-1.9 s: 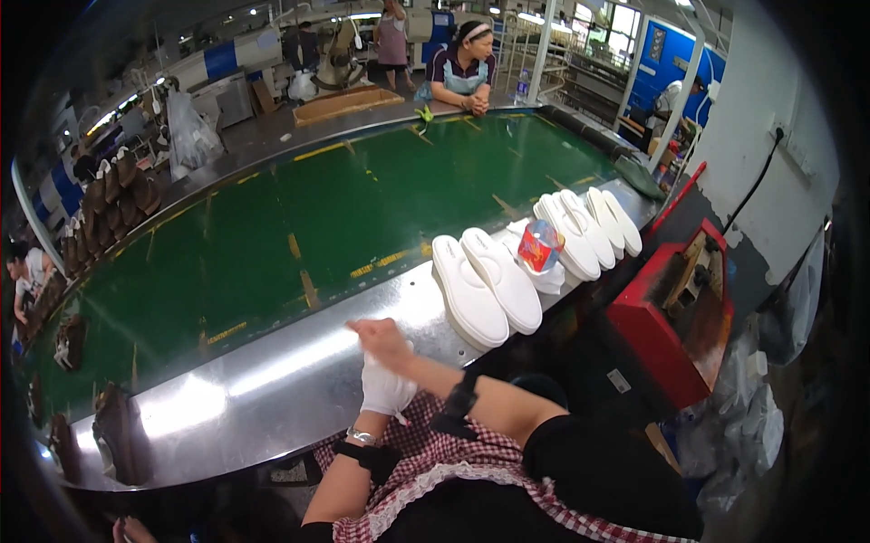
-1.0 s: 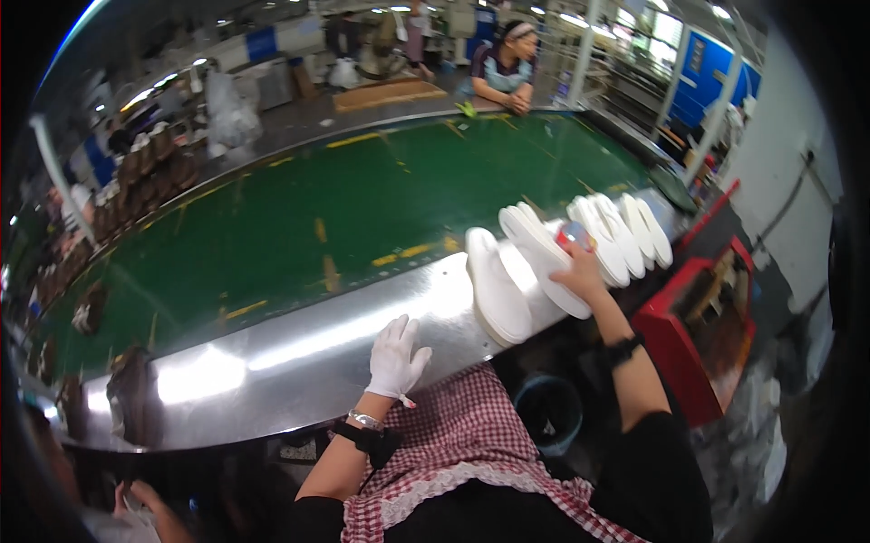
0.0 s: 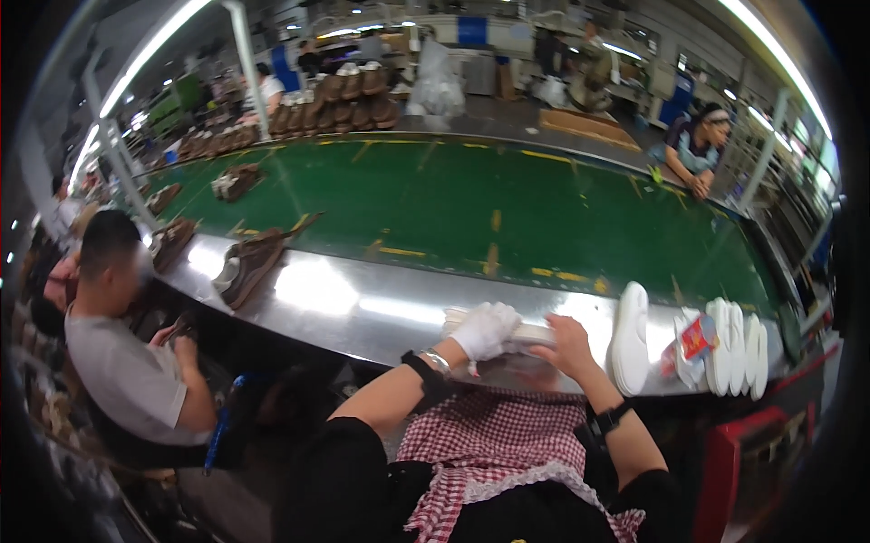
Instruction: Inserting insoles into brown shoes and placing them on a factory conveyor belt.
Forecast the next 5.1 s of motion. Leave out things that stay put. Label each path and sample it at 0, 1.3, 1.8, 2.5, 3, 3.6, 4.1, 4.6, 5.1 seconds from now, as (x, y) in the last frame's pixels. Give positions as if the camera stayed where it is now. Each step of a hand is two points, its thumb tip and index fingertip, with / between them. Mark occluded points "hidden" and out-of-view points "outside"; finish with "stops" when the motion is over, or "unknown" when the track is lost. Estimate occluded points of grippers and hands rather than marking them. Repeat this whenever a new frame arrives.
stack of white insoles: (517, 334) (649, 347) (665, 346) stops
stack of white insoles: (629, 339) (627, 337) (574, 313) (614, 317) (628, 339) (635, 343) stops
left hand: (517, 348)/(511, 325) (621, 340)/(612, 338) (541, 320)/(547, 299) (603, 298)/(599, 309) (619, 337)/(598, 345) (575, 353)/(579, 340) (534, 341)/(557, 326) (532, 331)/(558, 330) (569, 367)/(571, 353)
right hand: (535, 348)/(549, 321) (655, 352)/(665, 361) (632, 325)/(636, 316) (616, 399)/(616, 393) (594, 418)/(594, 411) (529, 309)/(526, 312) (521, 311)/(525, 324) (524, 316)/(532, 327) (541, 296)/(539, 323)

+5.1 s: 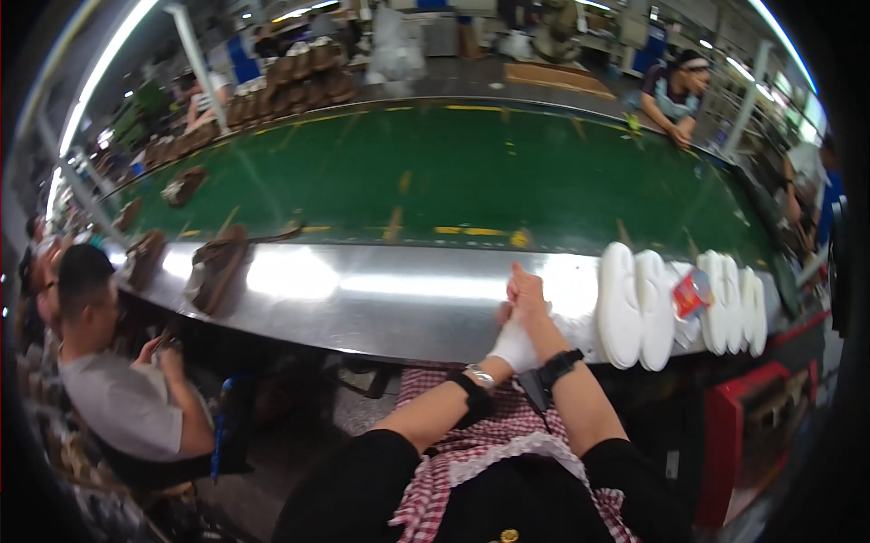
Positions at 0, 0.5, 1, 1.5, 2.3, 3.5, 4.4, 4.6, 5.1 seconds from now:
left hand: (548, 338)/(550, 321) (550, 337)/(549, 324) (560, 325)/(557, 318) (549, 312)/(556, 309) (558, 316)/(561, 310) (565, 326)/(561, 313) (570, 335)/(569, 317) (572, 333)/(571, 316) (578, 325)/(575, 309)
right hand: (509, 264)/(511, 293) (526, 257)/(516, 281) (505, 272)/(510, 289) (497, 279)/(504, 293) (499, 279)/(510, 292) (499, 279)/(511, 297) (509, 281)/(518, 296) (512, 280)/(516, 293) (521, 278)/(532, 296)

